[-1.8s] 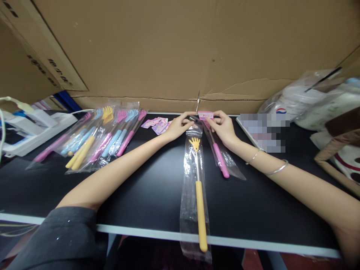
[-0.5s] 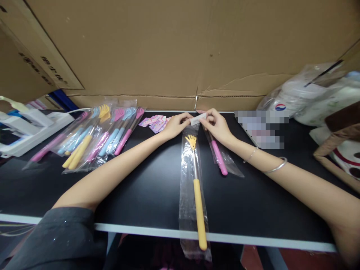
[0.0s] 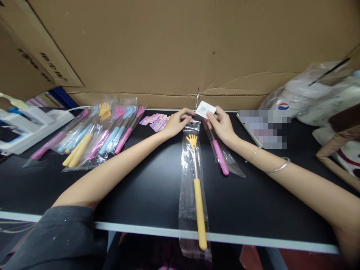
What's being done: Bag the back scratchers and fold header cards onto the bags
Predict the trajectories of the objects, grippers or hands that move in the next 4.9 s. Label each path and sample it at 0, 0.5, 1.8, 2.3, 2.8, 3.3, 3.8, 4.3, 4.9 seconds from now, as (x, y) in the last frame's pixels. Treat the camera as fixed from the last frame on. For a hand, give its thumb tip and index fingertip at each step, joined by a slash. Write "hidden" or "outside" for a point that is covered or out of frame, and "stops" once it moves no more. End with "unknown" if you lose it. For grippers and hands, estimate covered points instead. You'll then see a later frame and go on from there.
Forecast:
pink and white header card: (205, 110) (203, 114) (198, 117) (198, 117) (197, 119) (197, 121) stops
left hand: (191, 118)/(194, 115) (191, 118)/(194, 113) (193, 117)/(190, 118) (191, 116)/(188, 120) (192, 118)/(190, 119) (192, 119)/(192, 117) (192, 119)/(192, 116) stops
right hand: (206, 112)/(210, 117) (201, 115)/(209, 119) (199, 118)/(205, 121) (197, 121)/(206, 122) (200, 117)/(206, 120) (200, 118)/(205, 117) (201, 120)/(201, 117) (199, 124)/(198, 117) (200, 124)/(198, 120)

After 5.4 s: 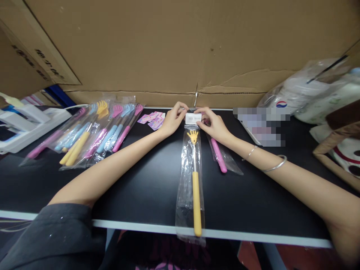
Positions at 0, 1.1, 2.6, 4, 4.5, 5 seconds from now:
left hand: (186, 111)/(186, 111) (187, 111)/(187, 111) (188, 116)/(191, 118) (188, 120)/(191, 114) (190, 123)/(195, 117) (187, 123)/(195, 118)
right hand: (198, 123)/(195, 115) (197, 123)/(195, 120) (200, 120)/(199, 120) stops

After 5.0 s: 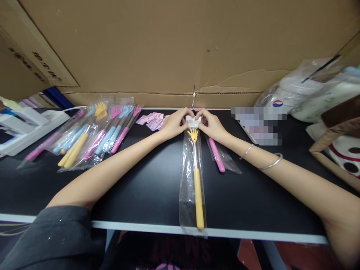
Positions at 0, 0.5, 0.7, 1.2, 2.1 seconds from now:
bagged yellow back scratcher: (196, 171) (197, 173) (197, 174) (198, 173) (208, 178)
right hand: (198, 125)/(197, 120) (195, 125)/(199, 121) (194, 125)/(199, 121) (198, 125)/(198, 121) (198, 112)/(193, 118)

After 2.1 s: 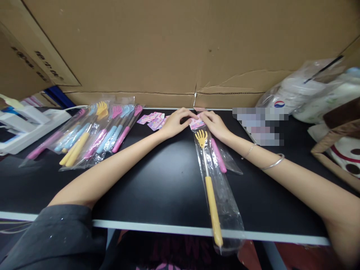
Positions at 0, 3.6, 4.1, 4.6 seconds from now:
bagged yellow back scratcher: (209, 178) (196, 173) stops

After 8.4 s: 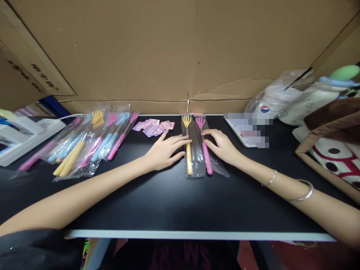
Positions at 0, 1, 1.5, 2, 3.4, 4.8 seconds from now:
bagged yellow back scratcher: (82, 142) (82, 142) (82, 142) (82, 142) (81, 143) (123, 135)
left hand: (185, 152)/(190, 142) (185, 152)/(191, 141) (183, 152)/(191, 141) (184, 152)/(190, 140) (81, 158)/(72, 151) (103, 149)/(104, 141)
right hand: (205, 139)/(200, 137) (204, 141)/(200, 137) (203, 142)/(198, 137) (205, 139)/(201, 135) (212, 132)/(206, 135) (211, 134)/(206, 137)

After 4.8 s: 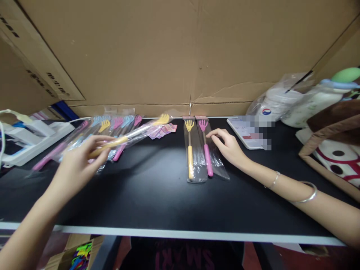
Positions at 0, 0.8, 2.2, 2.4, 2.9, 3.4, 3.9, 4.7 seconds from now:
bagged yellow back scratcher: (190, 149) (189, 148) (203, 143) (203, 140) (194, 124) (189, 114) stops
pink and white header card: (188, 118) (189, 119) (220, 119) (222, 118) (223, 115) (226, 120) (225, 119) (224, 116)
bagged pink back scratcher: (206, 147) (206, 147) (206, 147) (204, 144) (191, 130) (188, 119) stops
bagged yellow back scratcher: (128, 137) (124, 170) (121, 174) (125, 172) (120, 177) (123, 176) (139, 170) (137, 171)
left hand: (110, 151)/(110, 143) (98, 187)/(102, 178) (96, 193)/(101, 184) (99, 193)/(105, 183) (94, 194)/(100, 184) (95, 193)/(102, 184) (115, 184)/(123, 172) (167, 133)/(170, 131)
right hand: (213, 136)/(208, 139) (198, 140)/(184, 142) (206, 141)/(201, 142) (206, 139)/(203, 140) (195, 126)/(195, 127) (187, 116)/(185, 114) (187, 120)/(187, 116) (197, 119)/(191, 119)

